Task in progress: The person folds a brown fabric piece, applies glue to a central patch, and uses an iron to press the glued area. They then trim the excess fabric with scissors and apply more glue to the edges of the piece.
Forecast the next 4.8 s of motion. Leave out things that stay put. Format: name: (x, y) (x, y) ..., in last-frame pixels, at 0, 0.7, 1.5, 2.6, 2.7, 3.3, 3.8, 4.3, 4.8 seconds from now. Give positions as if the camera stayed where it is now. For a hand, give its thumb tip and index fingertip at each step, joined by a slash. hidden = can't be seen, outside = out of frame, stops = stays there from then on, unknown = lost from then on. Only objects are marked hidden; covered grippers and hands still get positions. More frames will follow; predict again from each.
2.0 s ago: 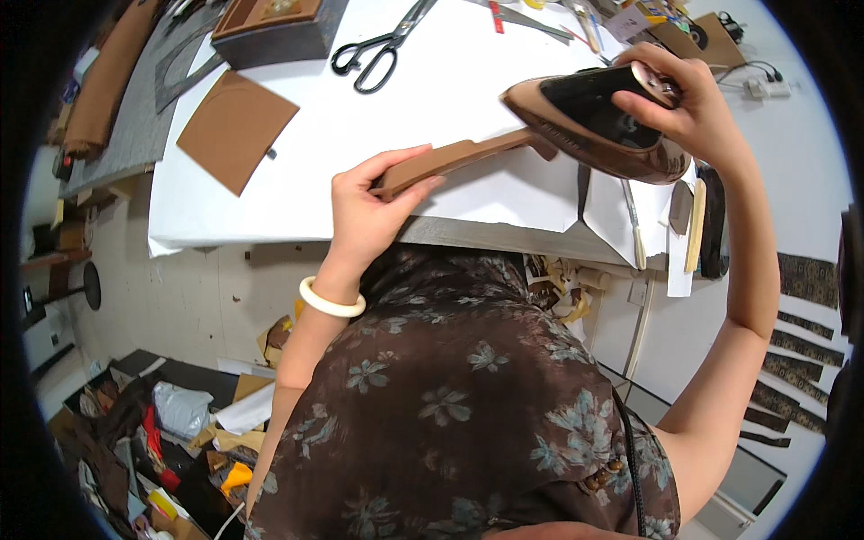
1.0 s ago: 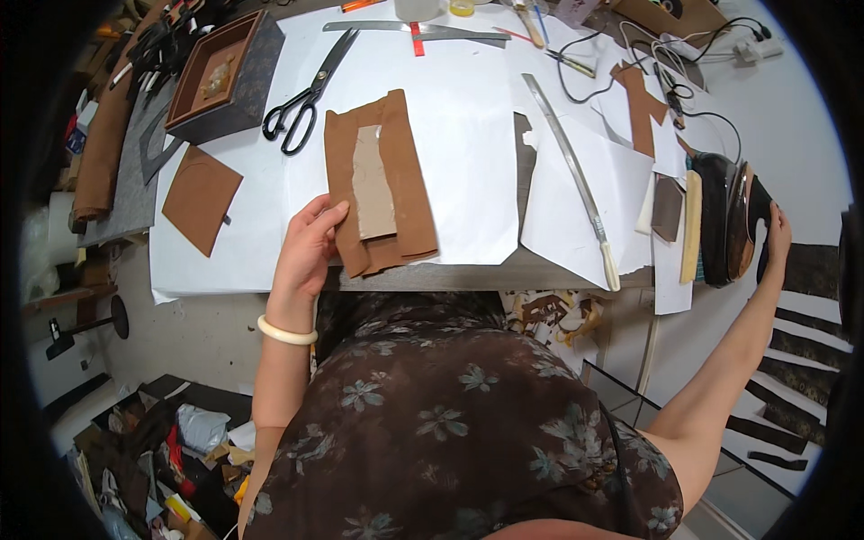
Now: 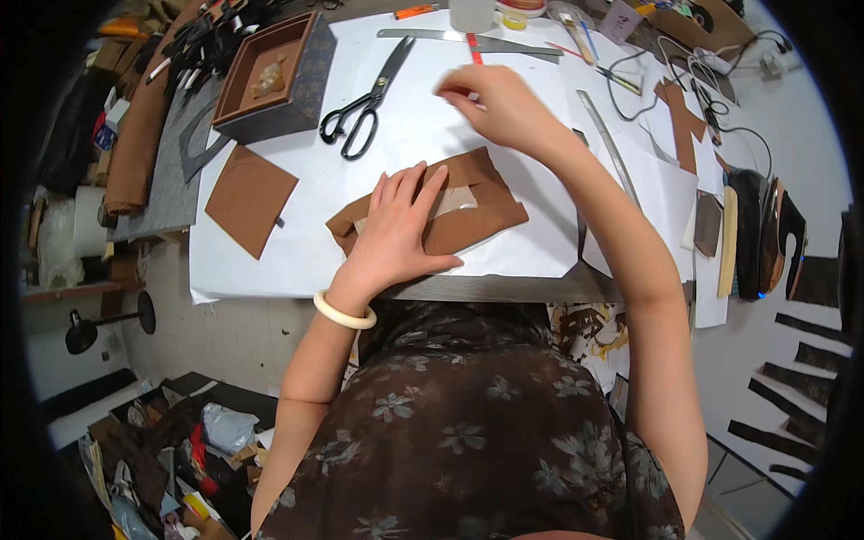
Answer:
brown fabric-wrapped panel: (429, 209) (413, 214) (387, 200) (393, 215) (394, 215) (400, 222) (403, 224) (407, 230) (406, 230)
black tailor scissors: (373, 97) (401, 112) (551, 288) (496, 282) (496, 282) (492, 273) (489, 273) (484, 262) (485, 260)
left hand: (456, 259)/(443, 166) (435, 262)/(427, 179) (402, 251)/(394, 173) (409, 265)/(400, 188) (409, 264)/(400, 188) (416, 275)/(406, 196) (417, 279)/(408, 199) (419, 286)/(413, 207) (418, 286)/(414, 207)
right hand: (451, 100)/(445, 97) (394, 98)/(409, 94) (576, 335)/(555, 322) (506, 327)/(501, 324) (506, 329)/(502, 324) (500, 317)/(495, 318) (498, 316)/(493, 314) (488, 300)/(485, 306) (490, 300)/(486, 305)

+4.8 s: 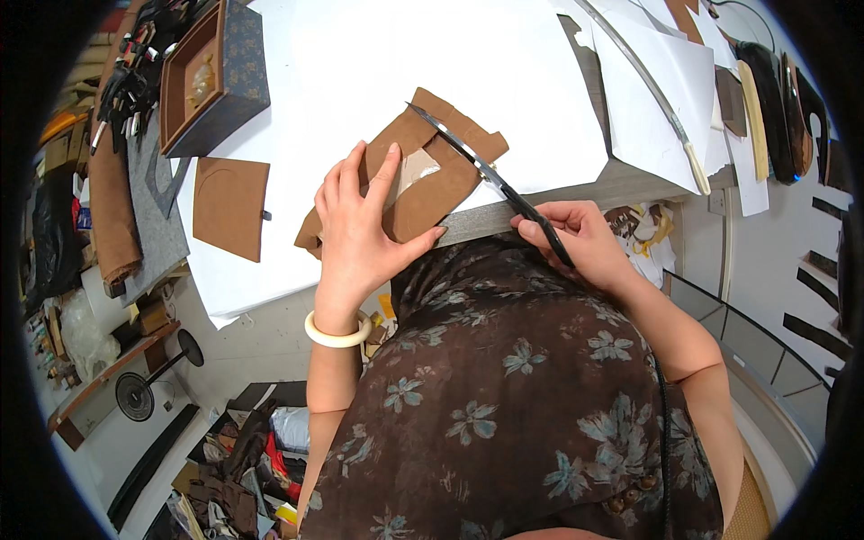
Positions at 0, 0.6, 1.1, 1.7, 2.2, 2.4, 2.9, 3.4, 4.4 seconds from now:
brown fabric-wrapped panel: (401, 175) (382, 177) (338, 192) (370, 158) (363, 94) (382, 81) (379, 83) (374, 88) (363, 97)
black tailor scissors: (498, 184) (516, 137) (529, 61) (540, 79) stops
left hand: (433, 232)/(400, 148) (427, 233)/(355, 143) (394, 236)/(287, 175) (384, 212)/(401, 107) (409, 168)/(340, 55) (419, 157)/(350, 43) (432, 157)/(348, 47) (426, 160)/(343, 53) (444, 166)/(283, 55)
right hand: (515, 227)/(513, 233) (531, 202)/(536, 187) (549, 117)/(550, 84) (534, 27)/(531, 18) outside outside unknown

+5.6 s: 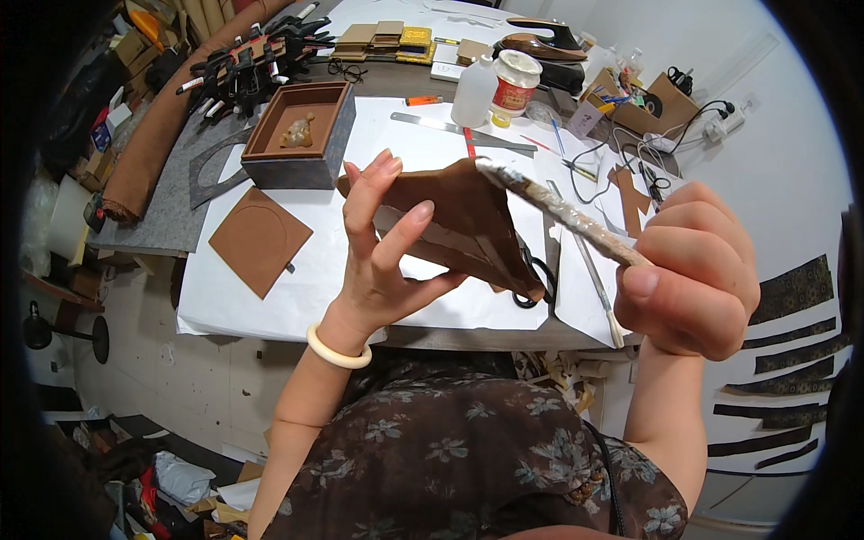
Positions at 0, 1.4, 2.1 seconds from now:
brown fabric-wrapped panel: (445, 223) (426, 212) (415, 226)
wooden glue brush: (567, 216) (594, 267) (589, 291)
left hand: (467, 264)/(430, 205) (446, 260)/(410, 187) (434, 252)/(377, 220)
right hand: (603, 271)/(644, 267) (629, 282)/(646, 267) (608, 306)/(631, 301)

